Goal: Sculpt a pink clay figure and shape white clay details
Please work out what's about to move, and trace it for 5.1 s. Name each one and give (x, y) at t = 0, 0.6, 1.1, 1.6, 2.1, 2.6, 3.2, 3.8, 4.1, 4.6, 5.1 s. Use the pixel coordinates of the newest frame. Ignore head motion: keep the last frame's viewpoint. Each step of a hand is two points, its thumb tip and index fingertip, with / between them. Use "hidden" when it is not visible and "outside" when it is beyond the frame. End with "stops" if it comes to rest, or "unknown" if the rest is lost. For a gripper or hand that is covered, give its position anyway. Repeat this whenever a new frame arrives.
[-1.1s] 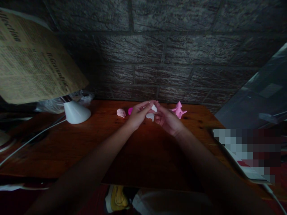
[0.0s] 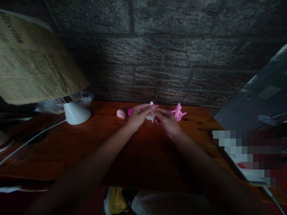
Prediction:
left hand: (155, 106)/(158, 106) (153, 102)/(155, 104) (155, 104)/(158, 106) (155, 104)/(157, 105) (155, 105)/(158, 105) (153, 103)/(156, 103) (151, 101)/(155, 104) (155, 105)/(156, 107) stops

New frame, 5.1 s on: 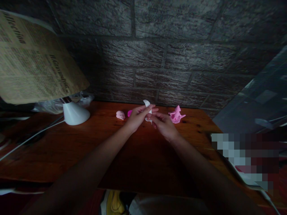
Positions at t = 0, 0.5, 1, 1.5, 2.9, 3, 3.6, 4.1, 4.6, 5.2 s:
left hand: (154, 106)/(157, 107) (154, 107)/(157, 110) (153, 104)/(157, 107) (152, 106)/(155, 106) (153, 105)/(154, 107) (152, 105)/(154, 106) (149, 102)/(151, 101) (146, 100)/(148, 101) (150, 104)/(152, 104) (153, 108)/(154, 106)
right hand: (147, 114)/(147, 119) (149, 113)/(148, 119) (147, 115)/(148, 120) (148, 113)/(147, 119) (150, 112)/(146, 116) (150, 112)/(146, 116) (149, 112)/(146, 117) (146, 114)/(144, 116) (148, 111)/(146, 118) (152, 107)/(147, 115)

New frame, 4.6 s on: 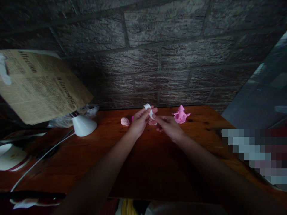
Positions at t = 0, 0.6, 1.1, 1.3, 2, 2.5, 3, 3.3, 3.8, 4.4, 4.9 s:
white clay piece: (150, 112) (153, 112) (153, 112) (152, 112) (150, 111) (149, 111) (155, 112) (154, 112) (153, 114) (145, 114) (145, 113)
left hand: (152, 108)/(154, 107) (155, 111)/(157, 109) (154, 109)/(157, 108) (150, 106)/(155, 106) (146, 105)/(150, 102) (146, 105)/(151, 103) (156, 111)/(158, 111) (154, 110)/(154, 109) (153, 109)/(153, 108) (141, 105)/(139, 105) (140, 104)/(139, 105)
right hand: (150, 116)/(149, 122) (154, 110)/(151, 119) (154, 113)/(153, 119) (153, 115)/(153, 120) (152, 116)/(151, 120) (150, 119)/(149, 120) (151, 115)/(150, 120) (151, 116)/(150, 122) (149, 119)/(149, 124) (149, 118)/(150, 121) (151, 120)/(152, 121)

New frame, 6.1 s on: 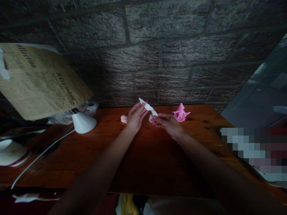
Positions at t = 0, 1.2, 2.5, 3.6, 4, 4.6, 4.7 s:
white clay piece: (148, 107) (150, 108) (157, 117) (157, 116) (158, 115) (156, 117) (155, 117)
left hand: (145, 104)/(144, 103) (147, 105)/(147, 104) (158, 115)/(156, 113) (158, 115)/(157, 114) (160, 114)/(159, 115) (156, 110)/(155, 110) (156, 110)/(154, 110)
right hand: (151, 117)/(152, 117) (151, 116)/(152, 118) (156, 110)/(154, 114) (156, 111)/(157, 109) (158, 111)/(158, 109) (153, 113)/(152, 115) (153, 113)/(152, 115)

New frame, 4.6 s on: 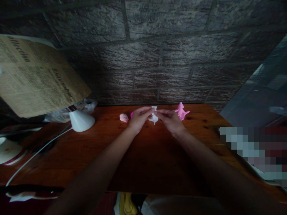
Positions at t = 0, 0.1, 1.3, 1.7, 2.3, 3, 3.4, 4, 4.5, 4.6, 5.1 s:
white clay piece: (155, 115) (154, 115) (154, 115) (154, 115) (152, 111) (147, 112) stops
left hand: (155, 109)/(154, 108) (155, 109)/(154, 108) (155, 109)/(152, 105) (155, 108)/(151, 105) (151, 107)/(150, 103) (148, 105)/(144, 101) (147, 105)/(143, 101) (143, 103)/(140, 101) (144, 103)/(142, 100) (145, 103)/(143, 100) (147, 102)/(145, 102)
right hand: (153, 112)/(151, 114) (153, 111)/(151, 113) (154, 110)/(153, 113) (153, 111)/(151, 114) (149, 117)/(150, 121) (145, 121)/(147, 126) (146, 122)/(146, 125) (146, 127)/(146, 128) (144, 127)/(146, 128) (144, 124)/(146, 126) (146, 121)/(144, 126)

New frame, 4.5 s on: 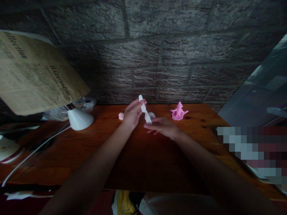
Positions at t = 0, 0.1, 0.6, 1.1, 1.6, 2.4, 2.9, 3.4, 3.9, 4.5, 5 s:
white clay piece: (144, 110) (145, 110) (146, 111) (146, 112) (148, 112) (152, 111) (152, 119) (158, 120) (157, 118) stops
left hand: (144, 102)/(141, 99) (145, 102)/(142, 99) (146, 101)/(144, 101) (145, 102)/(144, 101) (149, 102)/(148, 102) (153, 106)/(150, 105) (156, 108)/(155, 106) stops
right hand: (143, 126)/(144, 127) (143, 123)/(144, 125) (144, 120)/(143, 125) (145, 118)/(145, 125) (144, 122)/(146, 126) (151, 117)/(150, 118) (158, 105)/(156, 111) (158, 109)/(156, 105) (158, 109)/(154, 107) stops

